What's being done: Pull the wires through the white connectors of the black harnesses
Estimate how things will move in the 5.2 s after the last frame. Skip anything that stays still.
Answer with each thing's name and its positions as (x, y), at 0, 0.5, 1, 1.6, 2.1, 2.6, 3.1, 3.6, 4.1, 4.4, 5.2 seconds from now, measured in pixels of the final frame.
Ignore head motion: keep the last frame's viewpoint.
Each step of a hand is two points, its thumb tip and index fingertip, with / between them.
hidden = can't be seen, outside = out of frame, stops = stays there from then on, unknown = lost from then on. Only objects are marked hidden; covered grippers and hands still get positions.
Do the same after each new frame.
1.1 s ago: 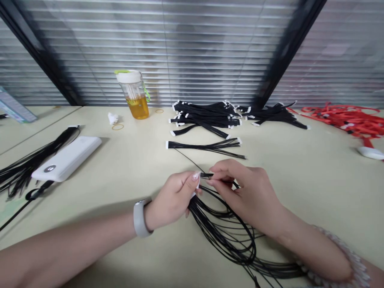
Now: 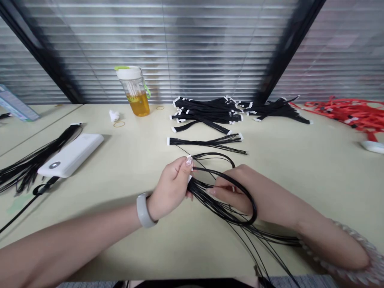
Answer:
black wire harness with white connectors: (219, 200) (218, 193) (222, 202) (222, 211) (222, 211) (224, 213) (219, 195) (220, 199) (221, 198) (221, 190) (220, 191)
left hand: (194, 158)/(195, 174) (194, 156)/(194, 173) (197, 162)/(197, 180) (200, 171)/(197, 190) (200, 172)/(197, 190) (204, 175)/(197, 193) (196, 158)/(196, 173) (192, 162)/(194, 174) (195, 161)/(197, 173) (194, 158)/(194, 173) (195, 158)/(194, 174)
right hand: (214, 193)/(225, 204) (243, 163)/(241, 166) (237, 153)/(235, 156) (217, 170)/(227, 185) (216, 170)/(225, 185) (215, 172)/(221, 185) (220, 177)/(242, 178) (213, 193)/(216, 207) (210, 189)/(213, 199) (236, 164)/(240, 171) (271, 134)/(272, 117)

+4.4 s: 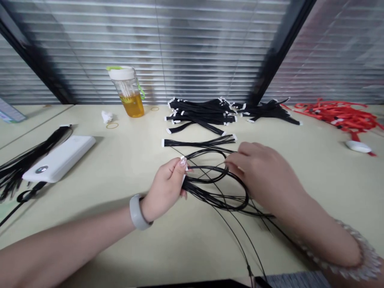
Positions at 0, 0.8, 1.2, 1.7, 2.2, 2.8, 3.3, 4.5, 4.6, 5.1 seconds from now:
black wire harness with white connectors: (215, 190) (213, 192) (213, 197) (215, 210) (216, 212) (216, 203) (212, 195) (215, 207) (215, 203) (214, 196)
left hand: (187, 159)/(187, 174) (188, 159)/(188, 175) (188, 161)/(189, 180) (194, 172)/(193, 191) (196, 174)/(194, 193) (193, 166)/(192, 183) (186, 160)/(187, 175) (193, 168)/(189, 184) (192, 164)/(189, 181) (192, 162)/(190, 180)
right hand: (229, 165)/(233, 171) (261, 135)/(261, 119) (219, 167)/(212, 162) (211, 176)/(207, 182) (210, 179)/(207, 187) (212, 171)/(213, 175) (213, 187)/(238, 198) (214, 198)/(217, 206) (222, 188)/(226, 197) (258, 132)/(252, 123)

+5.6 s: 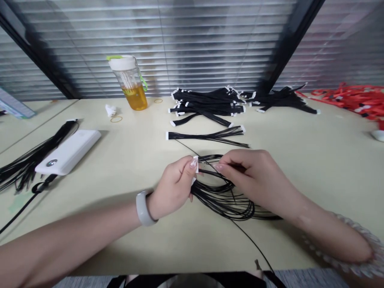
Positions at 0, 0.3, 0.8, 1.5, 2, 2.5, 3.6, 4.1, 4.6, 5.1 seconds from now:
black wire harness with white connectors: (221, 196) (222, 198) (223, 203) (217, 187) (220, 192) (222, 196) (223, 198) (225, 198) (227, 206) (227, 206)
left hand: (198, 161)/(196, 178) (199, 164)/(196, 181) (203, 168)/(196, 185) (190, 150)/(193, 165) (191, 156)/(193, 171) (192, 162)/(196, 174) (192, 164)/(197, 172) (193, 166)/(197, 173) (195, 170)/(197, 179) (197, 169)/(198, 179)
right hand: (218, 165)/(224, 178) (216, 166)/(223, 180) (213, 170)/(225, 185) (221, 184)/(247, 196) (213, 190)/(228, 200) (213, 188)/(221, 199) (208, 191)/(215, 207) (209, 194)/(222, 204) (202, 194)/(216, 207) (208, 194)/(218, 205)

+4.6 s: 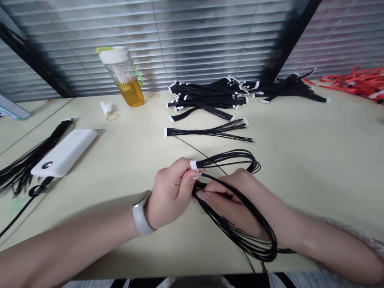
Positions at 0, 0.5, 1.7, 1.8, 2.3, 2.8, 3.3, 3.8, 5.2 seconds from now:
black wire harness with white connectors: (231, 206) (231, 207) (224, 189) (225, 189) (227, 203) (227, 204) (229, 207) (227, 208) (224, 195)
left hand: (195, 169)/(197, 178) (197, 168)/(198, 178) (195, 151)/(195, 167) (194, 152)/(195, 168) (196, 155)/(197, 173) (196, 157)/(196, 176) (198, 159)/(197, 179) (203, 164)/(198, 183) (194, 155)/(193, 172)

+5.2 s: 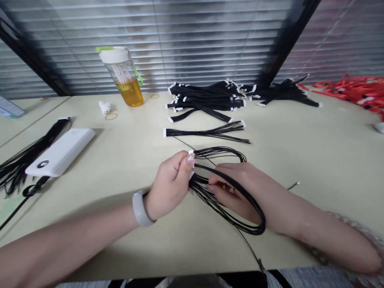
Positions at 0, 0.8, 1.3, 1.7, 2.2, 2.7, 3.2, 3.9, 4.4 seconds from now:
black wire harness with white connectors: (223, 194) (226, 194) (224, 186) (226, 194) (224, 198) (226, 201) (226, 203) (227, 204) (227, 210)
left hand: (194, 155)/(193, 172) (196, 156)/(195, 174) (195, 152)/(195, 170) (200, 160)/(196, 178) (203, 162)/(198, 179) (204, 166)/(198, 182) (205, 167)/(200, 183) (207, 166)/(198, 184) (210, 166)/(203, 186)

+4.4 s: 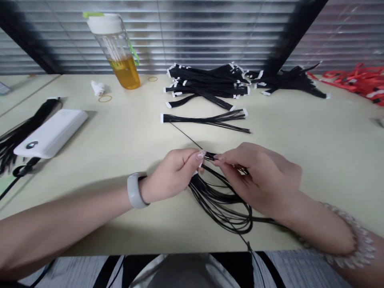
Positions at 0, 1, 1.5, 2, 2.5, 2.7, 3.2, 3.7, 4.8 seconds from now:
black wire harness with white connectors: (221, 196) (220, 199) (218, 177) (218, 175) (220, 188) (220, 189) (219, 189) (219, 192) (214, 171)
left hand: (207, 152)/(199, 173) (205, 152)/(198, 174) (196, 139)/(194, 160) (194, 137)/(192, 158) (198, 146)/(194, 169) (199, 146)/(194, 169) (200, 145)/(195, 169) (201, 145)/(195, 169) (187, 131)/(187, 152)
right hand: (226, 162)/(221, 165) (221, 171)/(226, 178) (270, 120)/(278, 122) unknown

